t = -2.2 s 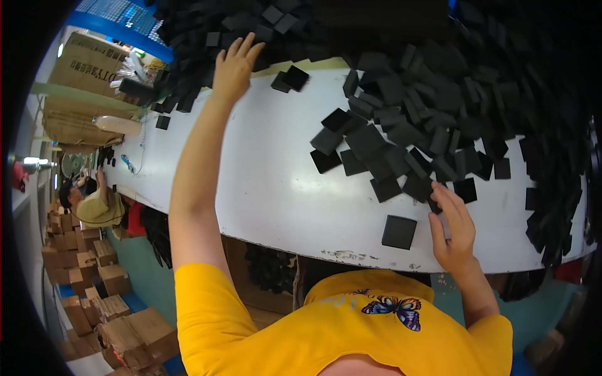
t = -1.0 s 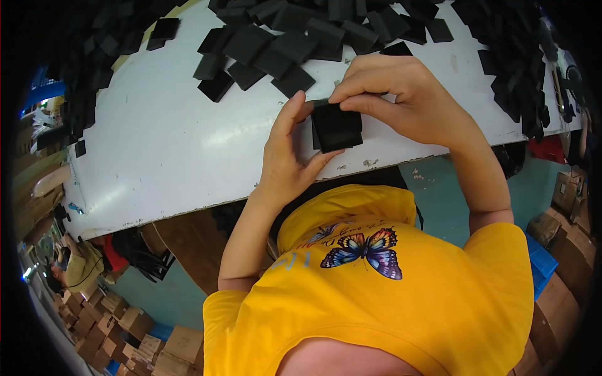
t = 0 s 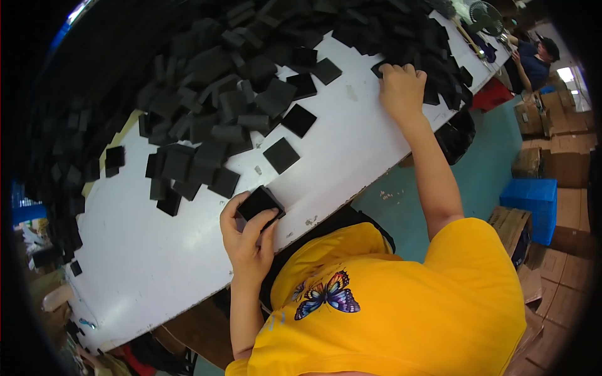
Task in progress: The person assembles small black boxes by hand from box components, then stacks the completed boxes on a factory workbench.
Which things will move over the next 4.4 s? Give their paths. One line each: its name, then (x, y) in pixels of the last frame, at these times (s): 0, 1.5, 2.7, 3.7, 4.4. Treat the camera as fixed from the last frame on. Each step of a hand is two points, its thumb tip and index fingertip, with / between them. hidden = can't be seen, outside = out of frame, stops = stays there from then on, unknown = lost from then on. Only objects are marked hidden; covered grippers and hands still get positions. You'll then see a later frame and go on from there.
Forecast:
black box lid: (384, 70) (270, 203) stops
black box base: hidden hidden (93, 170) (261, 214) (260, 212)
black foam insert: (280, 155) (280, 155) (285, 158) (255, 207) (257, 212)
left hand: (273, 222)/(271, 211) (265, 226)/(233, 190) (100, 168)/(89, 171) (283, 226)/(221, 194) (275, 221)/(247, 201)
right hand: (383, 81)/(385, 75) (275, 229)/(243, 208) (283, 179)/(279, 152) (262, 200)/(252, 197) (276, 163)/(268, 153)

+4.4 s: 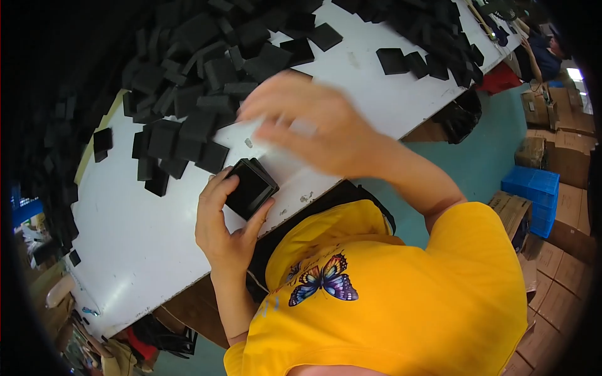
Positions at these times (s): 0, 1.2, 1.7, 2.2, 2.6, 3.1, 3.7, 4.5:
black box base: (248, 190) (233, 201) (228, 209) (220, 207) hidden hidden hidden hidden
black box lid: (392, 61) (246, 189) (249, 193) (250, 178) stops
black box base: hidden hidden hidden hidden (81, 137) (125, 204) (214, 204) (221, 186)
black foam insert: hidden hidden hidden hidden (279, 89) (295, 74) (217, 207) (214, 184)
left hand: (266, 199)/(232, 179) (262, 201)/(209, 175) (254, 208)/(222, 176) (234, 220)/(204, 199) (84, 137)/(74, 127) (99, 202)/(90, 188) (265, 206)/(147, 175) (254, 191)/(227, 196)
right hand: (261, 136)/(252, 125) (221, 183)/(221, 177) (228, 183)/(220, 175) (227, 168)/(216, 160) (283, 110)/(265, 87) (315, 75)/(312, 65) (265, 207)/(237, 208) (320, 49)/(322, 31)

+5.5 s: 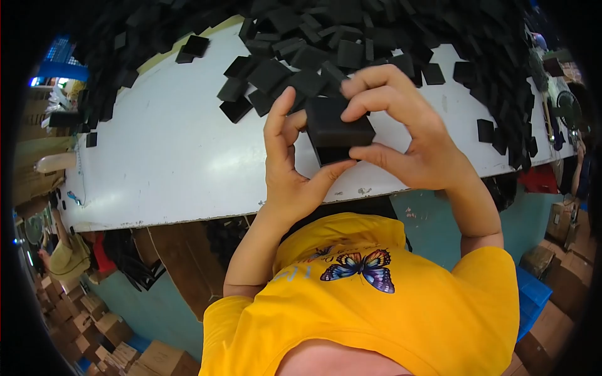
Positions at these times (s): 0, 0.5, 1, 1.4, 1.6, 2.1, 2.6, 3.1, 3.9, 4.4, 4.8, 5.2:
black box base: (335, 149) (315, 147) (312, 146) (309, 136) hidden hidden hidden hidden hidden hidden hidden hidden
black box lid: (339, 120) (339, 138) (333, 140) (341, 142) (341, 142) (341, 142) (341, 142) hidden hidden hidden hidden hidden
black box base: hidden hidden hidden hidden hidden (258, 45) (353, 117) (346, 129) (342, 139) (361, 128) (343, 140) (337, 139)
black foam insert: hidden hidden hidden hidden hidden (379, 73) (377, 77) (381, 82) (344, 133) (361, 127) (341, 139) (336, 140)
black box lid: hidden hidden hidden hidden hidden (467, 73) (467, 73) (467, 73) (467, 73) (467, 73) (467, 74) (379, 93)
left hand: (351, 166)/(290, 90) (347, 166)/(310, 93) (348, 168)/(336, 129) (298, 133)/(277, 81) (256, 21)/outside (231, 23)/outside (341, 132)/(353, 58) (353, 166)/(324, 71) (344, 172)/(319, 109) (353, 159)/(355, 112) (358, 170)/(321, 108) (351, 173)/(279, 80)
right hand: (360, 142)/(350, 110) (355, 172)/(323, 136) (344, 162)/(325, 138) (372, 154)/(349, 125) (397, 85)/(390, 68) (399, 82)/(394, 63) (391, 88)/(392, 75) (389, 82)/(394, 74) (343, 110)/(336, 99) (412, 70)/(401, 51) (473, 85)/(469, 74) (386, 64)/(359, 65)

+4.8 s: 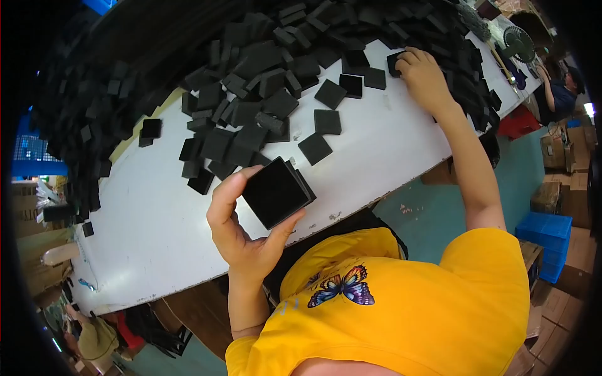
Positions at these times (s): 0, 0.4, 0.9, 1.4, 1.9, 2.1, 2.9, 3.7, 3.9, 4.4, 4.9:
black box base: (277, 193) (270, 194) (252, 206) (242, 207) (252, 203) (251, 204) (256, 205) (245, 211) (246, 210) (250, 210) (254, 215)
black box lid: (398, 64) (288, 144) (257, 202) (247, 201) (253, 199) (250, 201) (262, 196) (247, 197) (250, 198) (254, 205) (249, 211)
left hand: (303, 209)/(245, 177) (299, 214)/(205, 168) (294, 213)/(215, 161) (286, 218)/(210, 161) (285, 217)/(222, 162) (286, 218)/(223, 164) (291, 209)/(237, 158) (278, 207)/(195, 158) (282, 210)/(205, 162) (284, 209)/(241, 171) (277, 235)/(251, 215)
right hand: (408, 72)/(400, 63) (283, 117)/(269, 120) (252, 175)/(249, 171) (242, 175)/(241, 173) (237, 176)/(243, 169) (234, 177)/(240, 172) (244, 168)/(243, 165) (262, 235)/(222, 198) (264, 239)/(224, 203) (260, 223)/(214, 174) (298, 218)/(290, 180)

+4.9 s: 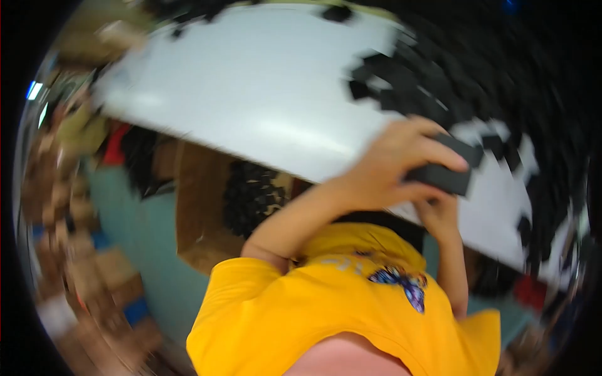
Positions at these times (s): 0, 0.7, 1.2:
left hand: (433, 195)/(456, 167) (183, 149)/(158, 141) (340, 16)/outside
right hand: (407, 194)/(427, 163) (326, 143)/(311, 109) (413, 129)/(412, 107)

